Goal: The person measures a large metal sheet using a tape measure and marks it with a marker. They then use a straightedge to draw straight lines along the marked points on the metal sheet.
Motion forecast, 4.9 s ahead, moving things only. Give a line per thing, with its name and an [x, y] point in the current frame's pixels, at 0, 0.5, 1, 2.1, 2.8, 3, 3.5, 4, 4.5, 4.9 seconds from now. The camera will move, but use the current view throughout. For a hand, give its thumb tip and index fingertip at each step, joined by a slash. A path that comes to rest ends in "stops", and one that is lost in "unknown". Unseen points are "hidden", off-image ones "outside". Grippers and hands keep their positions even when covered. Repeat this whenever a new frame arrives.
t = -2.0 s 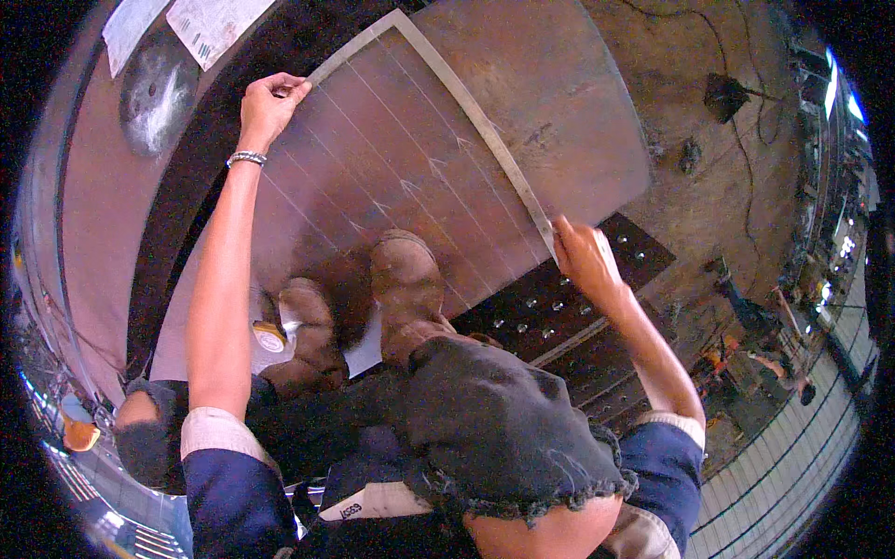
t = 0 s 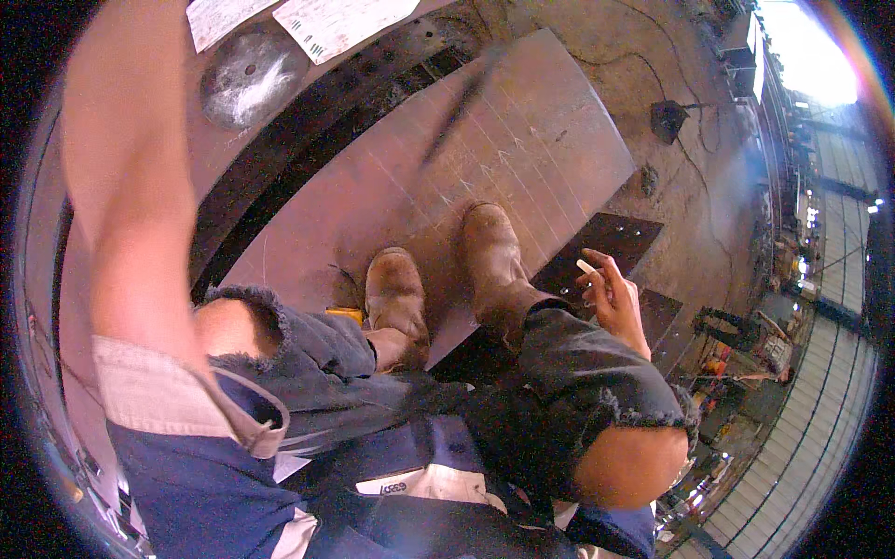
steel L-shaped framing square: hidden [343, 64] [266, 262] stops
yellow tape measure: [344, 316] [344, 316] [344, 316] [345, 328] [407, 259] [425, 266] [438, 275] [608, 318] [548, 316] [544, 314]
white chalk marker: [586, 267] [532, 226] [486, 231] [466, 223] hidden hidden hidden hidden hidden hidden
right hand: [593, 271]/[588, 254] [537, 235]/[537, 232] [495, 239]/[490, 235] [461, 226]/[466, 222] [413, 310]/[407, 234] [425, 304]/[427, 248] [430, 294]/[439, 260] [592, 317]/[602, 310] [550, 316]/[549, 309] [549, 306]/[551, 298]

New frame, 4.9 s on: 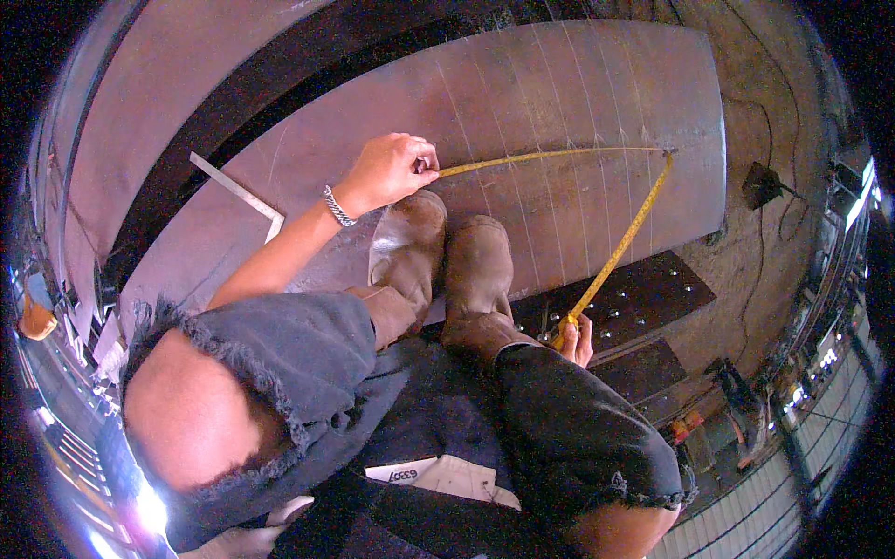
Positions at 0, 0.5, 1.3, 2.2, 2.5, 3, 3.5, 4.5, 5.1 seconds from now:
yellow tape measure: [562, 335] [561, 327] [568, 321] [576, 317] [575, 318] [577, 315] [577, 314] [587, 313] [589, 313]
left hand: [434, 174]/[427, 168] [438, 173]/[431, 170] [439, 174]/[431, 169] [472, 158]/[466, 151] [463, 159]/[456, 153] [462, 159]/[457, 152] [461, 158]/[455, 153] [493, 144]/[489, 135] [490, 146]/[486, 136]
right hand: [571, 323]/[575, 314] [571, 311]/[573, 305] [576, 308]/[578, 300] [590, 302]/[587, 297] [587, 303]/[585, 299] [586, 301]/[589, 295] [584, 300]/[587, 295] [596, 301]/[599, 293] [594, 301]/[598, 294]

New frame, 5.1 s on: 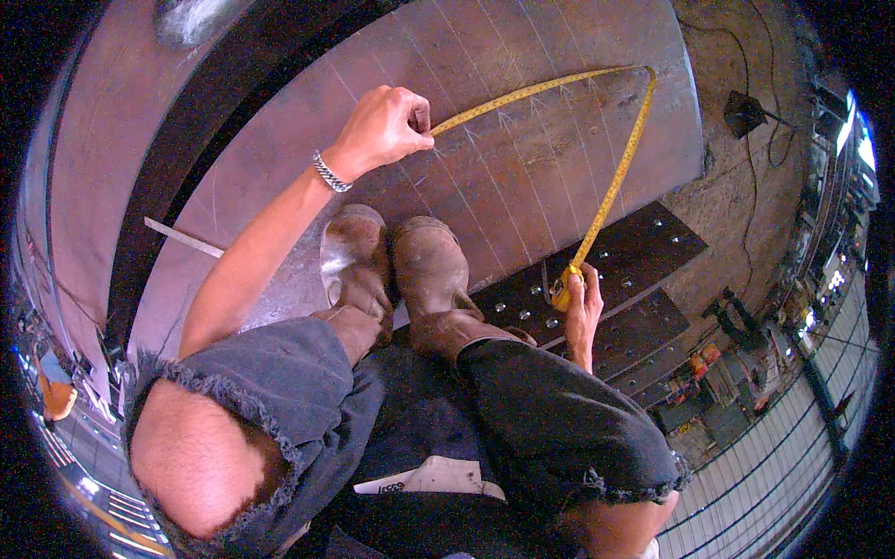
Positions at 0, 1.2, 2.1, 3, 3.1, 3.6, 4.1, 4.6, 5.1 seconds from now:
yellow tape measure: [564, 292] [578, 279] [578, 273] [586, 274] stops
left hand: [426, 139]/[420, 129] [460, 122]/[453, 113] [457, 124]/[451, 115] [498, 93]/[494, 87] [495, 95]/[492, 87] [485, 101]/[482, 93] stops
right hand: [572, 274]/[577, 265] [591, 261]/[592, 252] stops

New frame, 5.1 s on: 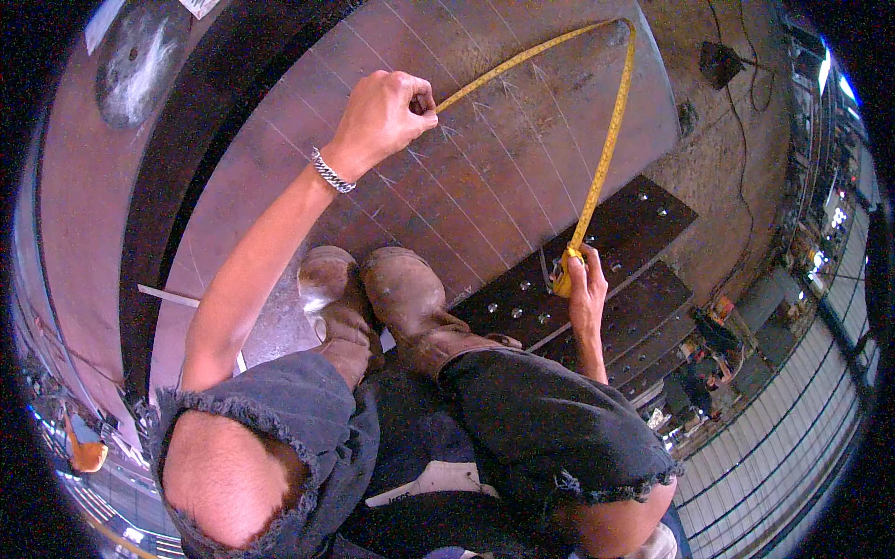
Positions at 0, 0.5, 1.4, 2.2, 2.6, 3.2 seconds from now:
left hand: [431, 114]/[426, 107] [431, 115]/[426, 109] [465, 89]/[459, 82] stops

